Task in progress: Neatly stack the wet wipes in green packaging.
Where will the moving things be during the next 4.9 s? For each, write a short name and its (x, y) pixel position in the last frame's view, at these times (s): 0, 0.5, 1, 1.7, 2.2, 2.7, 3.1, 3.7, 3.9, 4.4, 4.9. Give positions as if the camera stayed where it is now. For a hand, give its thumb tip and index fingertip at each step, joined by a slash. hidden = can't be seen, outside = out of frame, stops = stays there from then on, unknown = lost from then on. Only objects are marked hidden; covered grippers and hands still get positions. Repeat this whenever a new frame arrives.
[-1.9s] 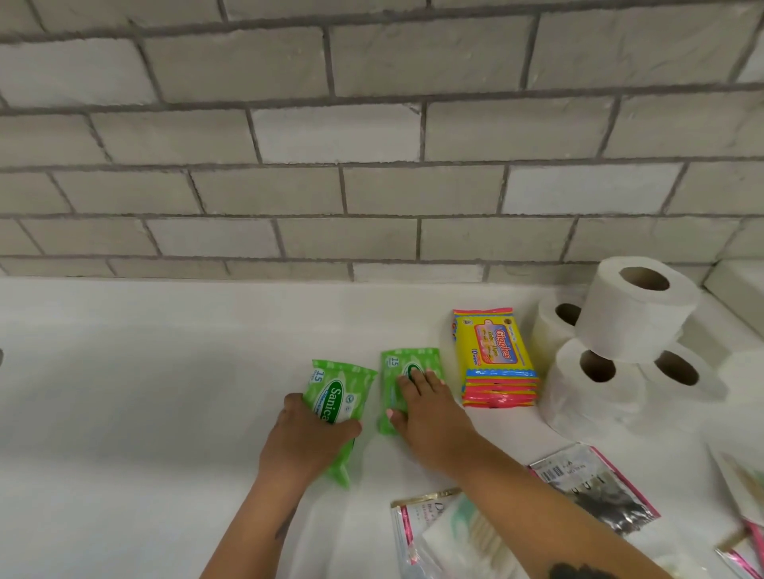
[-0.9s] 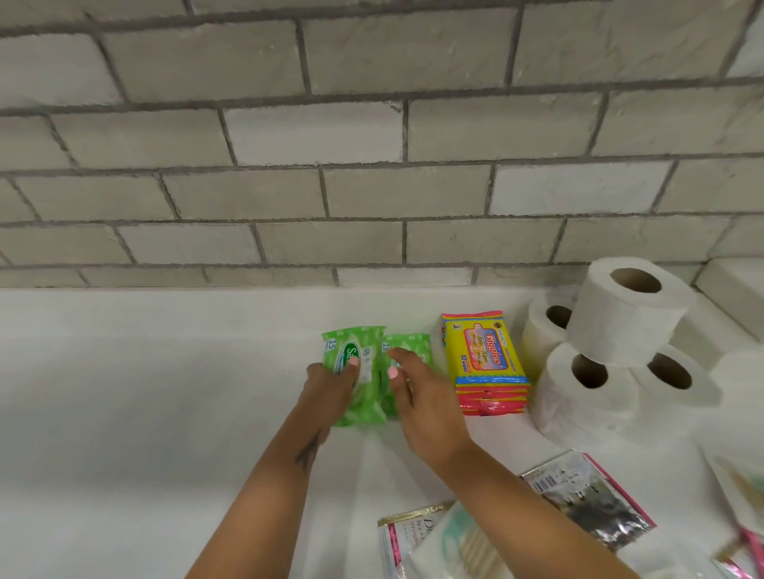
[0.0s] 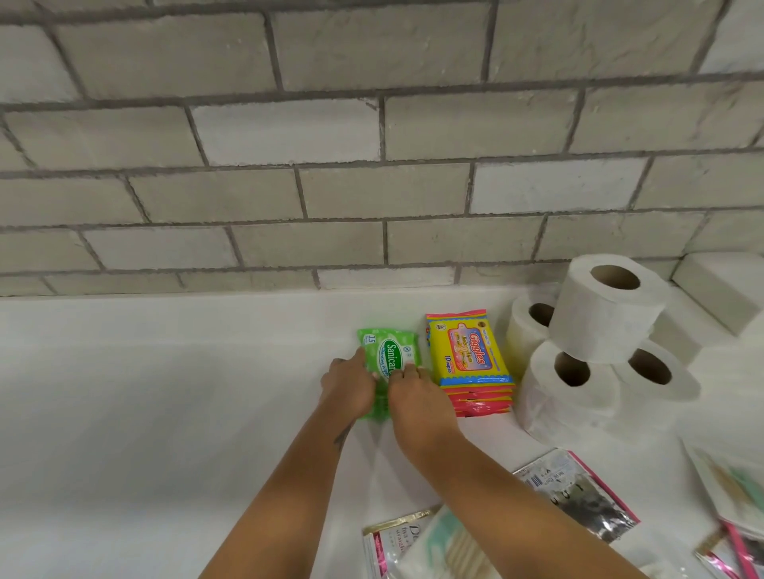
green wet wipes pack: (389, 368) (389, 365) (408, 374) (408, 374) (408, 374) (408, 374) (408, 374) (408, 374) (408, 374) hidden hidden
green wet wipes pack: hidden hidden outside outside outside outside outside outside outside (478, 353) (386, 350)
left hand: (372, 373)/(372, 355) (374, 362)/(361, 333) (418, 354)/(420, 326) outside outside outside outside outside outside (480, 346)/(457, 342) (362, 335)/(365, 341)
right hand: (410, 401)/(400, 369) (401, 389)/(391, 356) (459, 372)/(449, 345) outside outside outside outside outside outside (524, 488)/(511, 386) (436, 440)/(403, 386)

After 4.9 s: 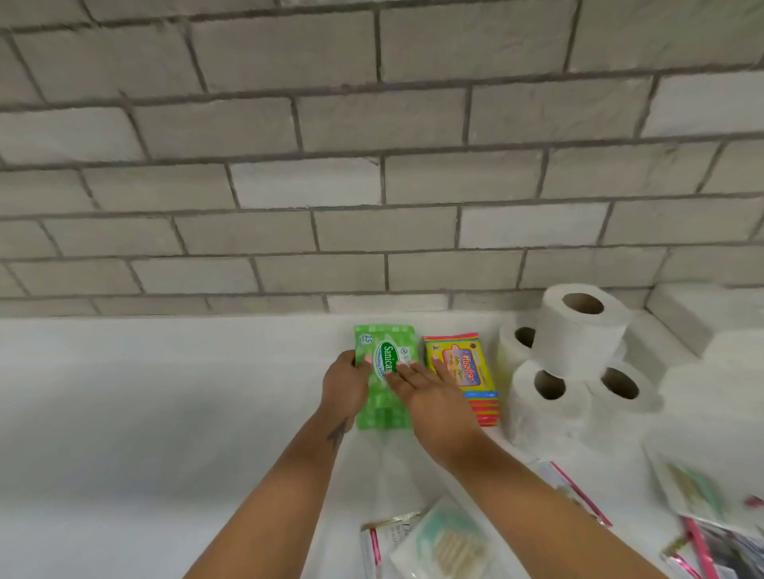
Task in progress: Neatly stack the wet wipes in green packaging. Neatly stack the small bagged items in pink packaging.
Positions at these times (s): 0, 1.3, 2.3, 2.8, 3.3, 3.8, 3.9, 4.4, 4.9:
pink-edged Dove sachet: (573, 492) (573, 492) (573, 492) (540, 504) (525, 511) (371, 483) (332, 471) (322, 460) (324, 394)
left hand: (365, 353)/(368, 359) (377, 385)/(358, 363) (508, 542)/(497, 500) (506, 551)/(494, 513) (444, 484)/(449, 499) (343, 501)/(346, 478) (315, 497)/(317, 474) (312, 491)/(321, 481) (327, 402)/(332, 376)
right hand: (428, 448)/(400, 399) (450, 407)/(435, 367) (563, 512)/(594, 497) (564, 508)/(575, 517) (531, 499)/(525, 490) (442, 484)/(411, 464) (419, 485)/(398, 463) (338, 532)/(334, 513) (327, 477)/(326, 468)

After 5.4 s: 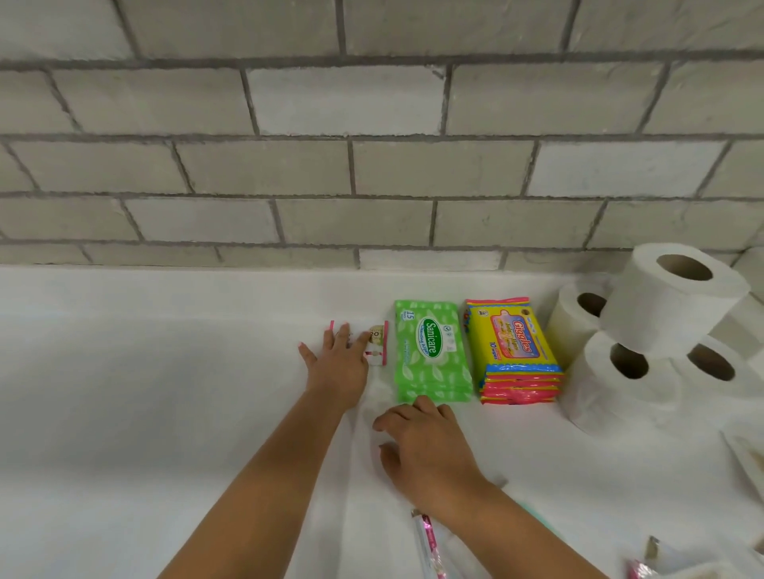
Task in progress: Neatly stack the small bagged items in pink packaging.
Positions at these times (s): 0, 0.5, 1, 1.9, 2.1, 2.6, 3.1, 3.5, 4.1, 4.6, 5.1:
pink-edged Dove sachet: (359, 344) (362, 346) (375, 362) (375, 362) (375, 362) (375, 362) hidden hidden hidden hidden hidden
pink-edged Dove sachet: outside outside outside (579, 518) (558, 497) (437, 401) (365, 356) (348, 347) (344, 352) (355, 344) (352, 340)
gold-edged Dove sachet: hidden hidden hidden hidden hidden outside outside outside (638, 575) (590, 490) (504, 405)
left hand: (360, 351)/(365, 325) (361, 350)/(350, 318) (391, 388)/(367, 348) (556, 454)/(559, 485) (536, 480)/(532, 454) (421, 387)/(424, 371) (356, 330)/(351, 330) (340, 326)/(338, 327) (329, 335)/(332, 334) (349, 344)/(323, 314) (326, 300)/(319, 314)
right hand: (384, 459)/(373, 442) (469, 487)/(460, 460) outside (609, 512)/(568, 490) (598, 503)/(565, 477) outside/(653, 551) outside/(682, 557) (659, 564)/(673, 545) (596, 499)/(607, 493) (580, 433)/(572, 437) (528, 392)/(530, 399)

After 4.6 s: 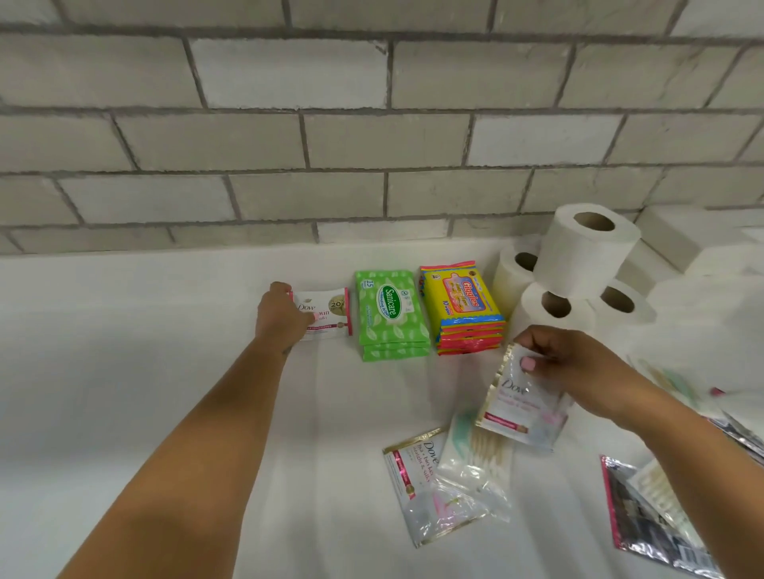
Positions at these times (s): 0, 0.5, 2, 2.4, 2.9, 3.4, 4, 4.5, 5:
gold-edged Dove sachet: (525, 399) (455, 335) (336, 344) (262, 322) (257, 317) (256, 318) (250, 315) stops
left hand: (314, 316)/(285, 289) (288, 272)/(282, 288) (295, 303)/(304, 291) (251, 313)/(245, 309) (241, 306)/(212, 291) (267, 317)/(256, 299) (289, 309)/(285, 281) (366, 421)/(349, 382) (439, 476)/(400, 410)
right hand: (519, 363)/(512, 365) (475, 331)/(476, 332) (360, 333)/(350, 292) (321, 324)/(309, 297) (324, 337)/(310, 313) (323, 331)/(311, 310) (324, 320)/(311, 291) (463, 399)/(449, 365) (550, 519)/(523, 477)

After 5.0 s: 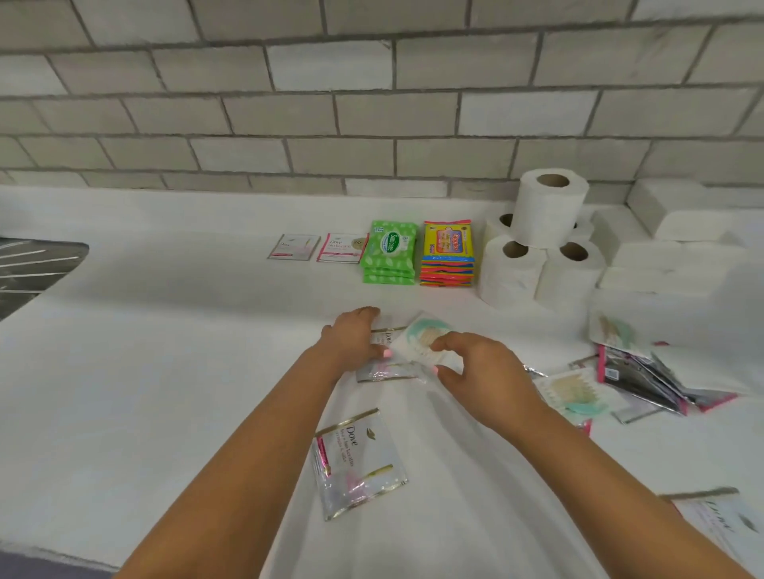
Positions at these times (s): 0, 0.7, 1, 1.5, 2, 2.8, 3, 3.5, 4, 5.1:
gold-edged Dove sachet: (388, 356) (377, 369) (364, 368) (347, 363) (312, 343) (323, 322) (322, 313) hidden hidden hidden
gold-edged Dove sachet: (356, 462) (356, 462) (357, 463) (375, 460) (363, 376) (326, 326) (325, 317) (290, 256) (300, 248) (300, 243)
left hand: (389, 352)/(375, 309) (389, 376)/(359, 344) (380, 373)/(364, 366) (354, 358)/(355, 347) (305, 317)/(315, 330) (322, 328)/(314, 310) (320, 316)/(311, 297) (285, 257)/(290, 252) (282, 243)/(290, 242) (281, 227)/(289, 211)
right hand: (437, 364)/(429, 340) (377, 454)/(374, 403) (367, 486)/(363, 407) (396, 465)/(368, 390) (382, 374)/(369, 349) (338, 326)/(337, 320) (335, 315)/(336, 299) (307, 279)/(284, 262) (311, 271)/(290, 257) (296, 236)/(292, 225)

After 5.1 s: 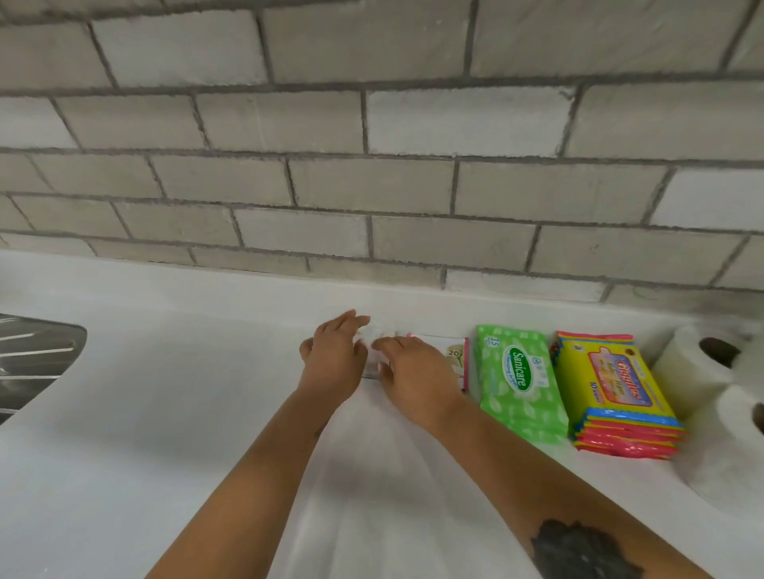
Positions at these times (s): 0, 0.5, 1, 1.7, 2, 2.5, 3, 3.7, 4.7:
left hand: (356, 337)/(364, 311) (500, 397)/(505, 366) outside outside outside outside outside outside outside
right hand: (381, 357)/(371, 335) (562, 435)/(545, 391) outside outside outside outside outside outside unknown

